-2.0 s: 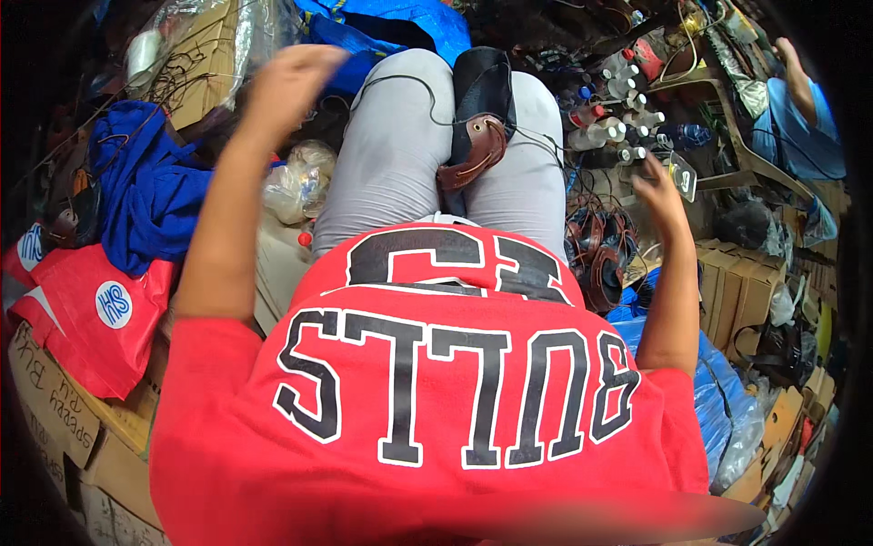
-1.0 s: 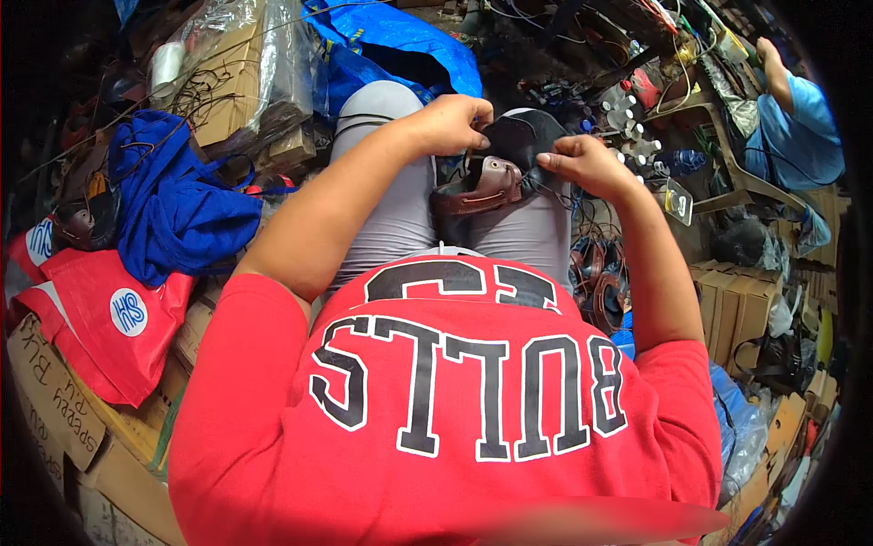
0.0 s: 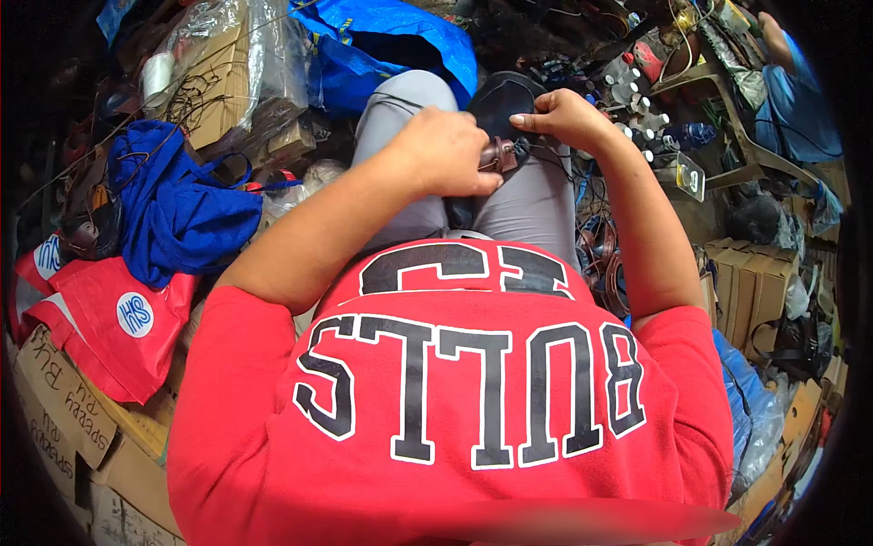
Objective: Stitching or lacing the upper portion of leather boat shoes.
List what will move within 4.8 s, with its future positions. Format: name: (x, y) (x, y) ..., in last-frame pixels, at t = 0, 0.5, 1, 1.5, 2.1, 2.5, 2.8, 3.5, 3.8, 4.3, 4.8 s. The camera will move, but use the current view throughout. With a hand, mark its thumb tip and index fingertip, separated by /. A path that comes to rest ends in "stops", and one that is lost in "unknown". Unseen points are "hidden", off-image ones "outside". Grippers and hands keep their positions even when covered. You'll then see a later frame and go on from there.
black stitching cord with needles: (398, 104) (525, 143) (539, 151) (539, 155) (532, 147) (532, 147) (532, 147) (532, 145) (526, 135) (534, 146) (448, 89)
left hand: (487, 181)/(466, 152) (520, 129)/(535, 103) (522, 132)/(526, 111) (515, 126)/(526, 120) (514, 122)/(527, 120) (512, 125)/(530, 125) (513, 127)/(532, 126) (514, 134)/(535, 128) (515, 132)/(533, 123) (444, 110)/(439, 102) (309, 5)/(333, 14)
right hand: (513, 122)/(549, 130) (521, 140)/(544, 162) (579, 167)/(595, 188) (552, 154)/(542, 143) (545, 152)/(539, 141) (547, 157)/(541, 145) (548, 150)/(539, 138) (546, 155)/(538, 142) (532, 147)/(531, 139) (553, 171)/(559, 165) (634, 120)/(608, 112)

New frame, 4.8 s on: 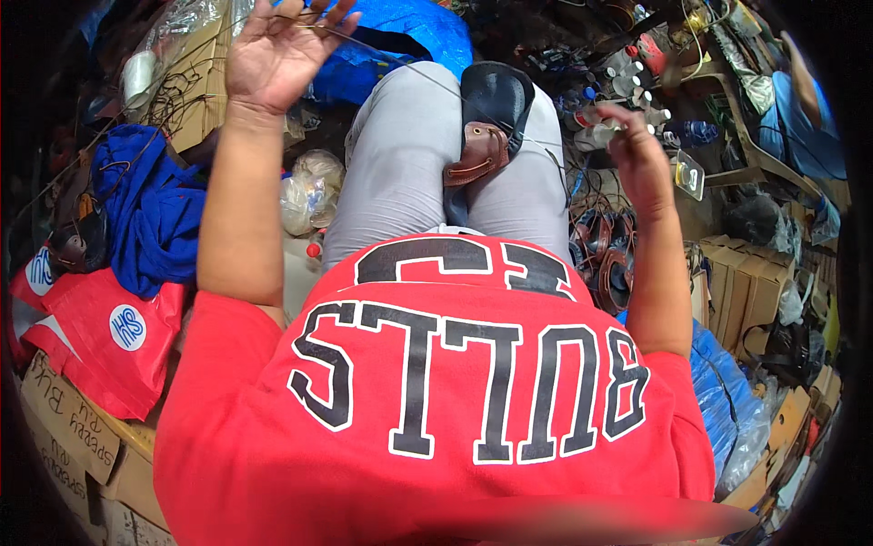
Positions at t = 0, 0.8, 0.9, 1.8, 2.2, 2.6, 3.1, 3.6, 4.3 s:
black stitching cord with needles: (439, 86) (422, 110) (424, 111) (510, 132) (508, 130) (510, 128) (504, 128) (507, 126) (523, 136)
left hand: outside/(311, 7) (266, 96)/(273, 91) (269, 95)/(279, 87) (477, 121)/(495, 116) (474, 120)/(493, 117) (485, 121)/(500, 116) (475, 128)/(495, 116) (491, 130)/(492, 121) (493, 122)/(495, 119)
right hand: (638, 121)/(610, 110) (628, 208)/(631, 181) (624, 190)/(629, 163) (545, 149)/(526, 135) (544, 148)/(525, 133) (542, 147)/(522, 131) (530, 151)/(522, 131) (518, 137)/(515, 127) (531, 149)/(534, 141)

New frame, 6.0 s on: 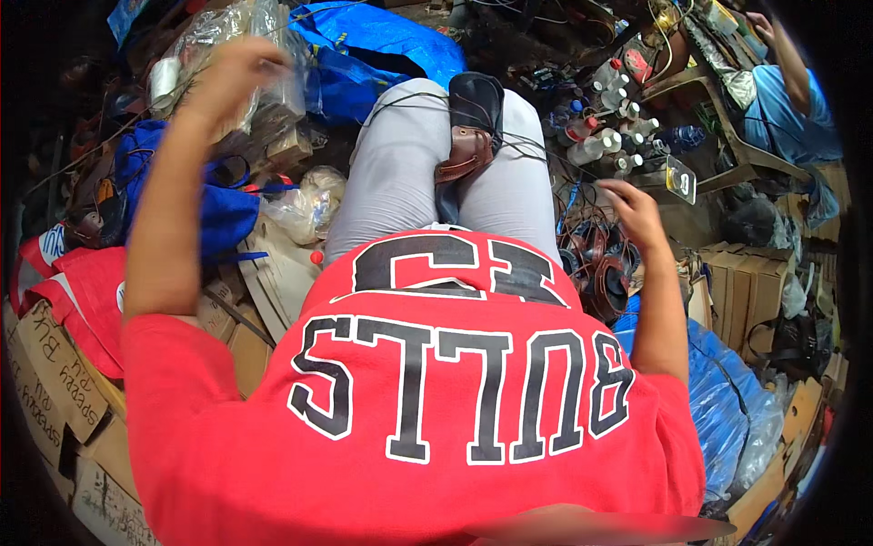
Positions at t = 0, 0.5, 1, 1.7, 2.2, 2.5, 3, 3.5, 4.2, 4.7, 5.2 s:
black stitching cord with needles: (423, 98) (420, 107) (416, 104) (521, 142) (508, 136) (501, 132) (494, 133) (491, 115) (428, 133) (428, 115) (514, 143)
left hand: (268, 70)/(277, 59) (271, 80)/(283, 51) (335, 80)/(331, 93) (490, 130)/(488, 106) (491, 131)/(488, 126) (494, 129)/(491, 126) (483, 132)/(494, 132) (481, 129)/(494, 117) (396, 130)/(398, 124) (364, 47)/(359, 80) (385, 50)/(378, 80)
right hand: (610, 196)/(605, 187) (628, 234)/(634, 217) (588, 181)/(593, 184) (541, 139)/(538, 130) (524, 134)/(516, 127) (515, 138)/(509, 128) (516, 148)/(503, 139) (509, 134)/(503, 134) (549, 172)/(553, 186) (601, 120)/(598, 143) (608, 120)/(605, 147)

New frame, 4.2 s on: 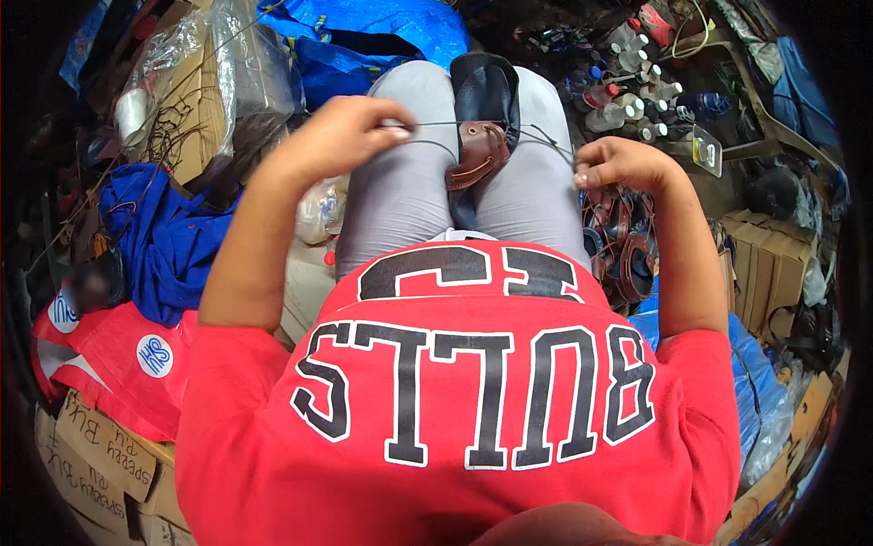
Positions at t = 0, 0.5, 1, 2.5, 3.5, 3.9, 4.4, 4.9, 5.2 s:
black and brown leather boat shoe: (483, 123) (483, 123) (483, 123) (480, 140) stops
black stitching cord with needles: (436, 128) (434, 108) (537, 134) (329, 138) (523, 148) (543, 166) (539, 160) stops
left hand: (398, 131)/(400, 121) (346, 38)/(345, 80) (373, 36)/(370, 74) (472, 133)/(462, 119) (524, 131)/(529, 106) (525, 133)/(528, 110) (524, 127)/(525, 118) (517, 124)/(529, 119) (511, 138)/(533, 123)
right hand: (576, 167)/(580, 179) (631, 99)/(629, 129) (639, 101)/(637, 134) (512, 138)/(521, 127) (528, 153)/(538, 154) (569, 180)/(589, 192) (566, 169)/(552, 152) (559, 169)/(547, 154) (556, 173)/(545, 154)

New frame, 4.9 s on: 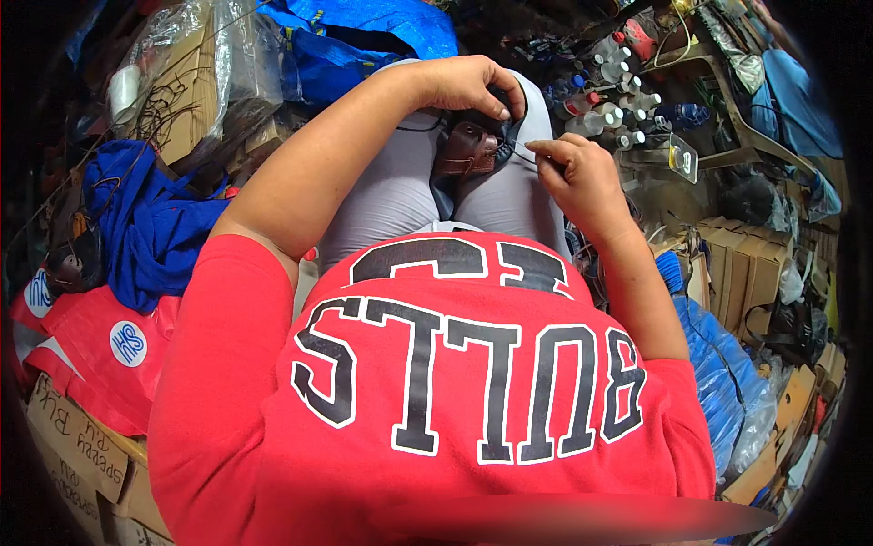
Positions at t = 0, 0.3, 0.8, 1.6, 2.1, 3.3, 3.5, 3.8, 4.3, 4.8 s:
black and brown leather boat shoe: (475, 136) (474, 138) (477, 136) (482, 140) (479, 134) (462, 122) (465, 122) (468, 123) (473, 123) (479, 128)
black stitching cord with needles: (521, 156) (519, 154) (517, 149) (523, 148) (521, 141) (427, 103) (451, 100) (418, 157) (374, 127) (410, 185)
left hand: (505, 121)/(516, 117) (498, 133)/(520, 121) (498, 135)/(521, 120) (505, 135)/(526, 122) (504, 133)/(526, 115) (411, 101)/(425, 74) (427, 93)/(430, 80) (398, 181)/(412, 142) (478, 178)/(465, 157) (391, 177)/(391, 165)
right hand: (544, 164)/(533, 150) (541, 167)/(531, 149) (537, 162)/(528, 144) (546, 153)/(528, 143) (534, 154)/(523, 137) (492, 113)/(510, 122) (487, 114)/(506, 122) (486, 112)/(511, 120) (488, 118)/(503, 114) (520, 146)/(517, 132)

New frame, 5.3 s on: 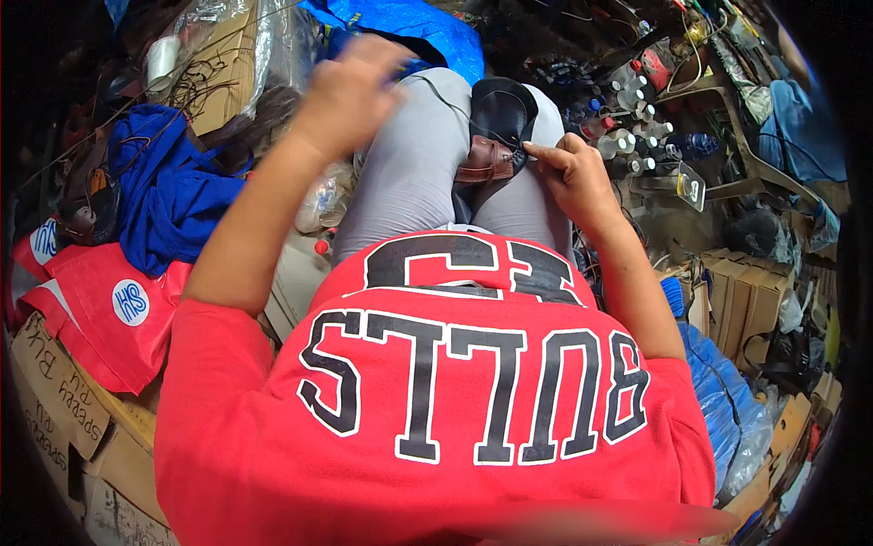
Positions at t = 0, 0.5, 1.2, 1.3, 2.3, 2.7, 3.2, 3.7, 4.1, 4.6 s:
black stitching cord with needles: (443, 100) (444, 101) (483, 136) (483, 136) (510, 144) (512, 145) (512, 140) (515, 143) (528, 143) (515, 143)
left hand: (404, 94)/(400, 65) (502, 185)/(492, 167) (455, 138)/(469, 135) (455, 140)/(469, 137) (480, 136)/(498, 135) (483, 136)/(501, 134) (499, 133)/(511, 129) (497, 145)/(502, 136) (517, 141)/(502, 136) (495, 133)/(485, 131)
right hand: (544, 165)/(530, 150) (551, 157)/(537, 142) (544, 179)/(529, 153) (544, 179)/(529, 153) (564, 166)/(532, 147) (563, 166)/(532, 146) (560, 157)/(527, 139) (540, 161)/(531, 140) stops

